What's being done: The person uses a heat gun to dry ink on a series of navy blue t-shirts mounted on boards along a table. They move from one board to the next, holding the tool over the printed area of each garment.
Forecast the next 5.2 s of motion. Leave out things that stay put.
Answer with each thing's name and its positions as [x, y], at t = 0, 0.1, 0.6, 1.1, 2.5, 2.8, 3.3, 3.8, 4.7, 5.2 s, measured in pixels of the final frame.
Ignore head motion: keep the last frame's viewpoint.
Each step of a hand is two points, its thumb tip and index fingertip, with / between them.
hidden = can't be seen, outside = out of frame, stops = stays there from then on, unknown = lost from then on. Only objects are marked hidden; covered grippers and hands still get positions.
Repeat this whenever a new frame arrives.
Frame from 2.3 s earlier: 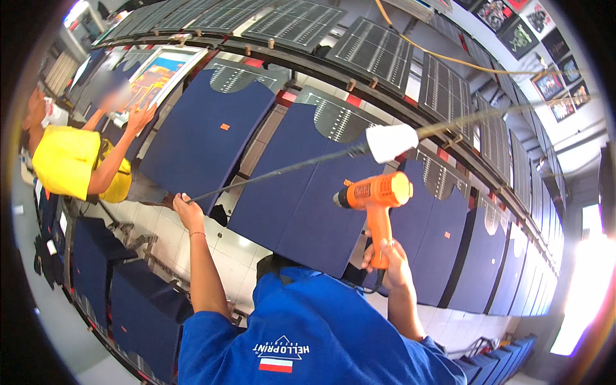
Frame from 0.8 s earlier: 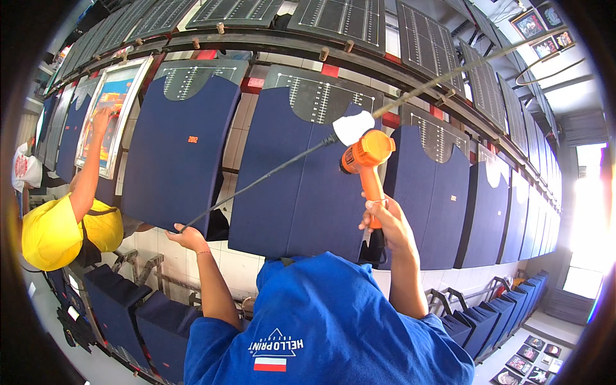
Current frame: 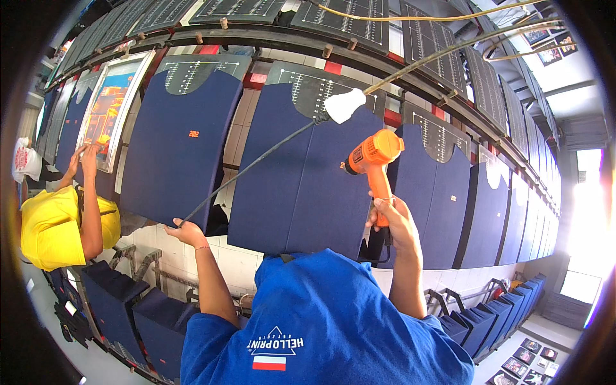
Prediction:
orange heat gun: [375, 161] [376, 162] [380, 165] [372, 160] [381, 200] [348, 205] [236, 178] [168, 123] [170, 116] [171, 118]
black power cord with white plug: [253, 165] [255, 168] [263, 184] [254, 169] [243, 195] [228, 203] [191, 183] [175, 153] [184, 172] [192, 188]
left hand: [174, 219]/[165, 226] [173, 220]/[164, 225] [174, 219]/[164, 225] [174, 220]/[164, 225] [171, 244]/[181, 250] [155, 251]/[164, 256] [126, 225]/[125, 224] [117, 198]/[117, 202] [118, 199]/[112, 204] [125, 208]/[131, 205]
right hand: [376, 199]/[370, 195] [376, 200]/[370, 195] [382, 202]/[374, 197] [376, 200]/[367, 194] [374, 250]/[367, 229] [347, 257]/[338, 236] [242, 236]/[242, 216] [169, 154]/[177, 153] stops

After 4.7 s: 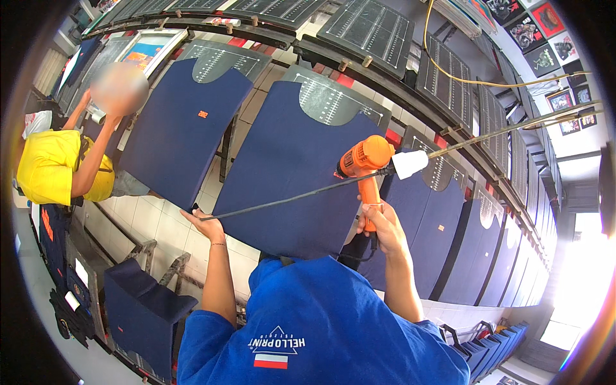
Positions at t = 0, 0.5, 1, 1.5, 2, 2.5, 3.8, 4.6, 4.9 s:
orange heat gun: [365, 167] [361, 167] [362, 165] [368, 169] [372, 172] [360, 163] [407, 245] stops
black power cord with white plug: [291, 199] [286, 214] [283, 197] [284, 209] [285, 206] [282, 198] [312, 197] [337, 202] [336, 202]
left hand: [194, 210]/[179, 211] [195, 219]/[198, 214] [196, 222]/[199, 217] [193, 222]/[199, 215] [193, 221]/[199, 216] [193, 221]/[202, 216] [231, 222]/[219, 211] [280, 216]/[273, 218] [279, 216]/[273, 219]
right hand: [367, 204]/[359, 201] [364, 206]/[358, 201] [364, 207]/[358, 202] [370, 210]/[363, 204] [372, 213]/[365, 208] [370, 199]/[357, 196] [395, 260]/[391, 244] stops

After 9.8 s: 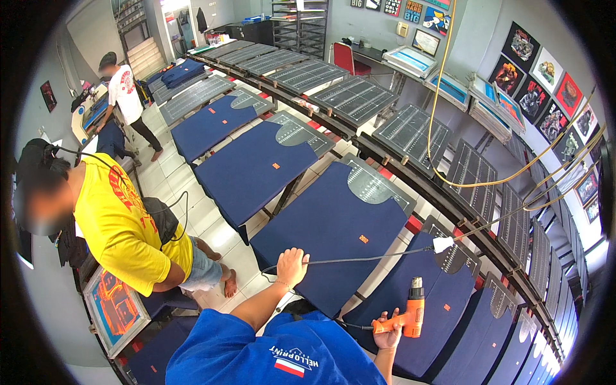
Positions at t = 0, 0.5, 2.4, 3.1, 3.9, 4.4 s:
orange heat gun: [411, 317] [411, 317] [410, 317] [391, 299] [277, 184] [225, 19]
black power cord with white plug: [356, 260] [356, 261] hidden [336, 256] [269, 240] [231, 173]
right hand: [396, 325]/[399, 310] [397, 324]/[398, 309] [396, 324]/[398, 309] [368, 308]/[369, 295] [259, 212]/[257, 196] [218, 19]/[213, 20]

